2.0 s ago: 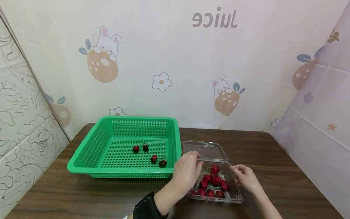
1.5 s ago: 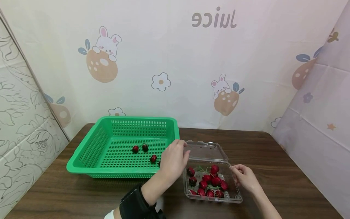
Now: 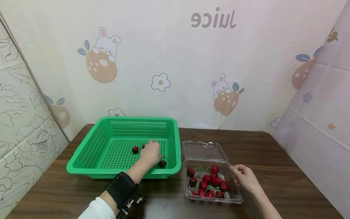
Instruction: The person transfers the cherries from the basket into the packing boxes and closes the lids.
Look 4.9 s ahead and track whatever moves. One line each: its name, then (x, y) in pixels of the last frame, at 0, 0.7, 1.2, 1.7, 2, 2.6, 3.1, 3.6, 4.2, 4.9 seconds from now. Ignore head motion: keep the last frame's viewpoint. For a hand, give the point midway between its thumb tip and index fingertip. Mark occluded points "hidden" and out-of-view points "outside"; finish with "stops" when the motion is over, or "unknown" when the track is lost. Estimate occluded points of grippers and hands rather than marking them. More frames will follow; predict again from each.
pair of red cherries: (162, 163) (162, 163) (163, 164) (162, 165) (163, 164) (164, 156) (164, 148) (169, 147) (186, 158) (201, 171)
left hand: (164, 153) (163, 159) (163, 162) (163, 163) (163, 162) (164, 157) (162, 151) (171, 148) (190, 157) (204, 171)

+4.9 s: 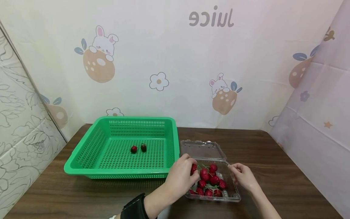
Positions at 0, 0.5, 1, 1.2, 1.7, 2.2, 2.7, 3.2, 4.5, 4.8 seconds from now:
pair of red cherries: (199, 172) (203, 179) (201, 183) (201, 184) hidden hidden hidden hidden hidden hidden
left hand: (202, 170) (203, 177) (202, 184) (202, 184) (204, 183) (205, 182) (205, 178) (201, 172) (159, 147) (153, 145)

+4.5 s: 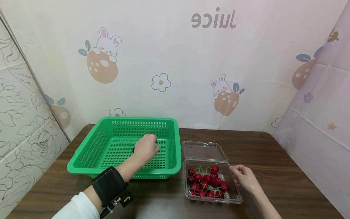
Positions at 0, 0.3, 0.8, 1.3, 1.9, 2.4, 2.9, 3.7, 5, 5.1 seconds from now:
pair of red cherries: (134, 150) (134, 150) (134, 150) (134, 150) (144, 148) (144, 149) (144, 151) (145, 153) (149, 152) (150, 153)
left hand: (161, 147) (155, 145) (148, 146) (147, 149) (146, 154) (146, 156) (145, 155) (147, 154) (152, 155) (153, 155)

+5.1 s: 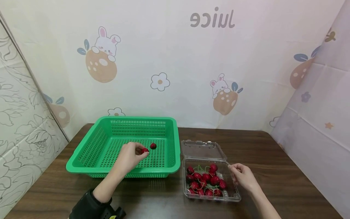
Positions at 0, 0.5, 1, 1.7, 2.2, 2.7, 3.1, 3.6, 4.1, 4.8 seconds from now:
pair of red cherries: (149, 148) (154, 149) (170, 154) (200, 167) (209, 174) (211, 176) (212, 178) (213, 180) (212, 180) hidden
left hand: (152, 154) (157, 156) (173, 160) (204, 173) (214, 179) (216, 179) (215, 181) (212, 188) (215, 185) (202, 188)

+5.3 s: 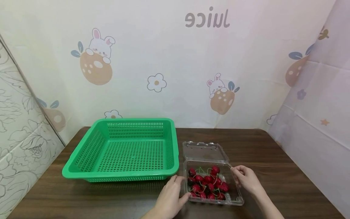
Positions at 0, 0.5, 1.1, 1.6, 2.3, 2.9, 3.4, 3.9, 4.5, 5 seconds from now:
clear plastic clamshell box: (211, 176) (212, 178) (212, 178) (212, 178) (211, 178) (212, 177) (213, 175) (214, 175) (214, 179) (215, 184)
right hand: (238, 172) (239, 174) (240, 170) (238, 158) (231, 156) (234, 153) (239, 151) (244, 155) (248, 167) (251, 176)

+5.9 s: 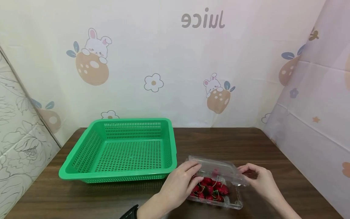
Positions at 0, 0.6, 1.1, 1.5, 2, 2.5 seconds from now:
left hand: (208, 173) (207, 188) (206, 191) stops
right hand: (247, 177) (251, 181) (253, 194) (247, 197) stops

